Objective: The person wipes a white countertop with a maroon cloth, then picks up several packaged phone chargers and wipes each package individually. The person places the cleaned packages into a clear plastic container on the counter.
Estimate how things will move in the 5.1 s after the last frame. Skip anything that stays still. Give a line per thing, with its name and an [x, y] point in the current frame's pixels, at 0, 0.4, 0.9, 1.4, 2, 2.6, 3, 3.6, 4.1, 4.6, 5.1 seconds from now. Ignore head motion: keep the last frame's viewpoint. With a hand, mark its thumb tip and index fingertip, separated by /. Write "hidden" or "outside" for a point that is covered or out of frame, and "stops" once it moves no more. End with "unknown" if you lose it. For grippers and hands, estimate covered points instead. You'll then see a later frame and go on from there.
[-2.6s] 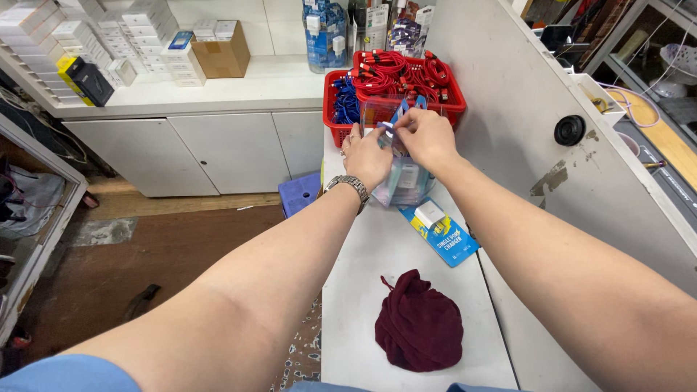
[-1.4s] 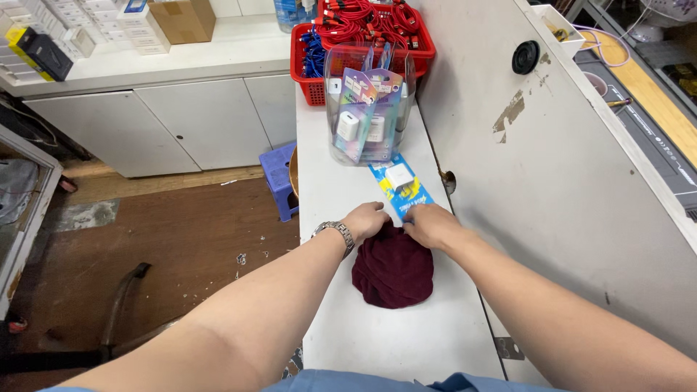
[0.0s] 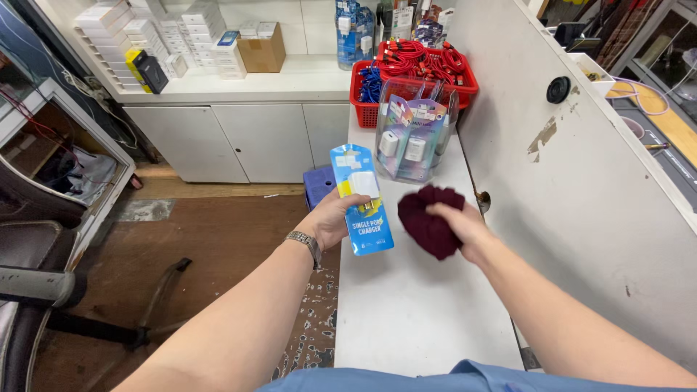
maroon cloth: [430, 220] [401, 194] [420, 182] [397, 178] [396, 190] [383, 206] [384, 211] [413, 181] [433, 259] stops
blue and yellow charger package: [362, 199] [368, 242] [364, 221] [356, 226] [356, 197] [333, 181] [339, 185] [375, 209] [378, 214] [448, 85] [445, 91]
left hand: [367, 199]/[369, 185] [386, 225]/[388, 201] [377, 210]/[375, 191] [376, 214]/[375, 185] [365, 164]/[362, 155] [340, 152]/[340, 153] [348, 157]/[347, 159] [388, 154]/[402, 170] [398, 187]/[377, 172] [385, 124]/[386, 112] [391, 134]/[396, 113]
right hand: [429, 208]/[432, 199] [390, 180]/[383, 185] [417, 159]/[401, 164] [391, 161]/[384, 163] [390, 171]/[378, 184] [361, 203]/[367, 189] [364, 207]/[370, 192] [414, 150]/[402, 159] [421, 174]/[411, 188] [480, 78]/[487, 66] [480, 81]/[485, 74]

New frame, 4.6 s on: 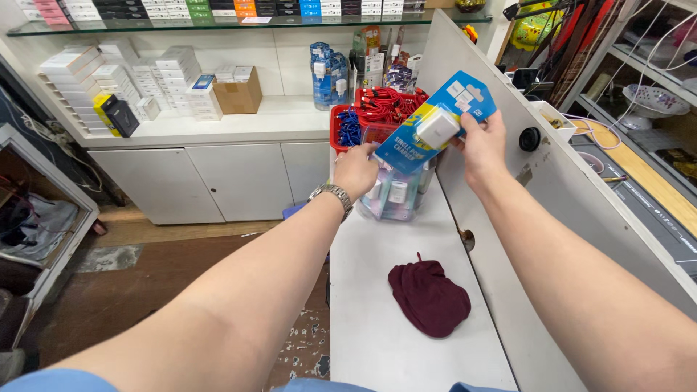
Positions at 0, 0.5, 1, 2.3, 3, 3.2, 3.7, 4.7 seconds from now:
blue and yellow charger package: [436, 125] [432, 130] [405, 172] [352, 229] [251, 236] [239, 213] [250, 138] [283, 90]
clear container of pastel charger packages: [394, 180] [394, 180] [394, 180] [338, 215] [230, 219] [221, 198] [237, 123] [276, 80]
left hand: [375, 160]/[375, 147] [380, 167]/[383, 146] [377, 171]/[372, 152] [309, 211]/[312, 216] [207, 212]/[216, 218] [196, 190]/[204, 196] [216, 118]/[222, 127] [263, 78]/[266, 83]
right hand: [463, 116]/[468, 105] [461, 117]/[466, 110] [425, 154]/[428, 146] [377, 206]/[374, 208] [274, 213]/[273, 217] [261, 188]/[260, 194] [266, 116]/[267, 120] [290, 80]/[292, 81]

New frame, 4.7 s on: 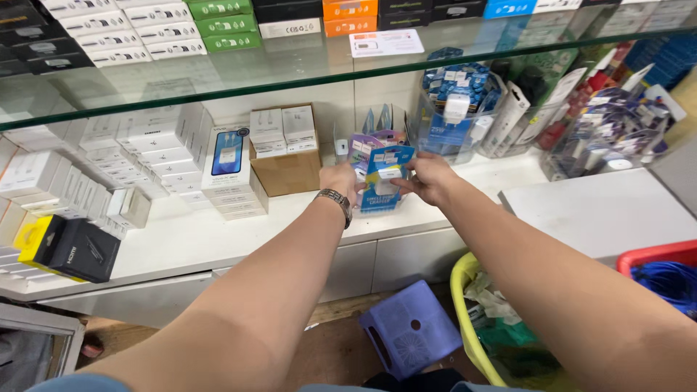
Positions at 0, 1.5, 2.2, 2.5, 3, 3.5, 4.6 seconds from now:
blue and yellow charger package: [386, 177] [354, 148] stops
clear container of pastel charger packages: [374, 161] [341, 139] stops
clear container of dark blue charger packages: [457, 111] [444, 120] [439, 143] [438, 173] [439, 242] outside outside
left hand: [349, 161]/[352, 165] [429, 119]/[413, 122] [414, 137]/[409, 136] [406, 172]/[400, 162] [399, 248]/[386, 230] outside outside
right hand: [405, 165]/[400, 158] [482, 119]/[481, 122] [476, 158]/[491, 150] [483, 194]/[498, 172] [502, 264]/[508, 222] outside outside

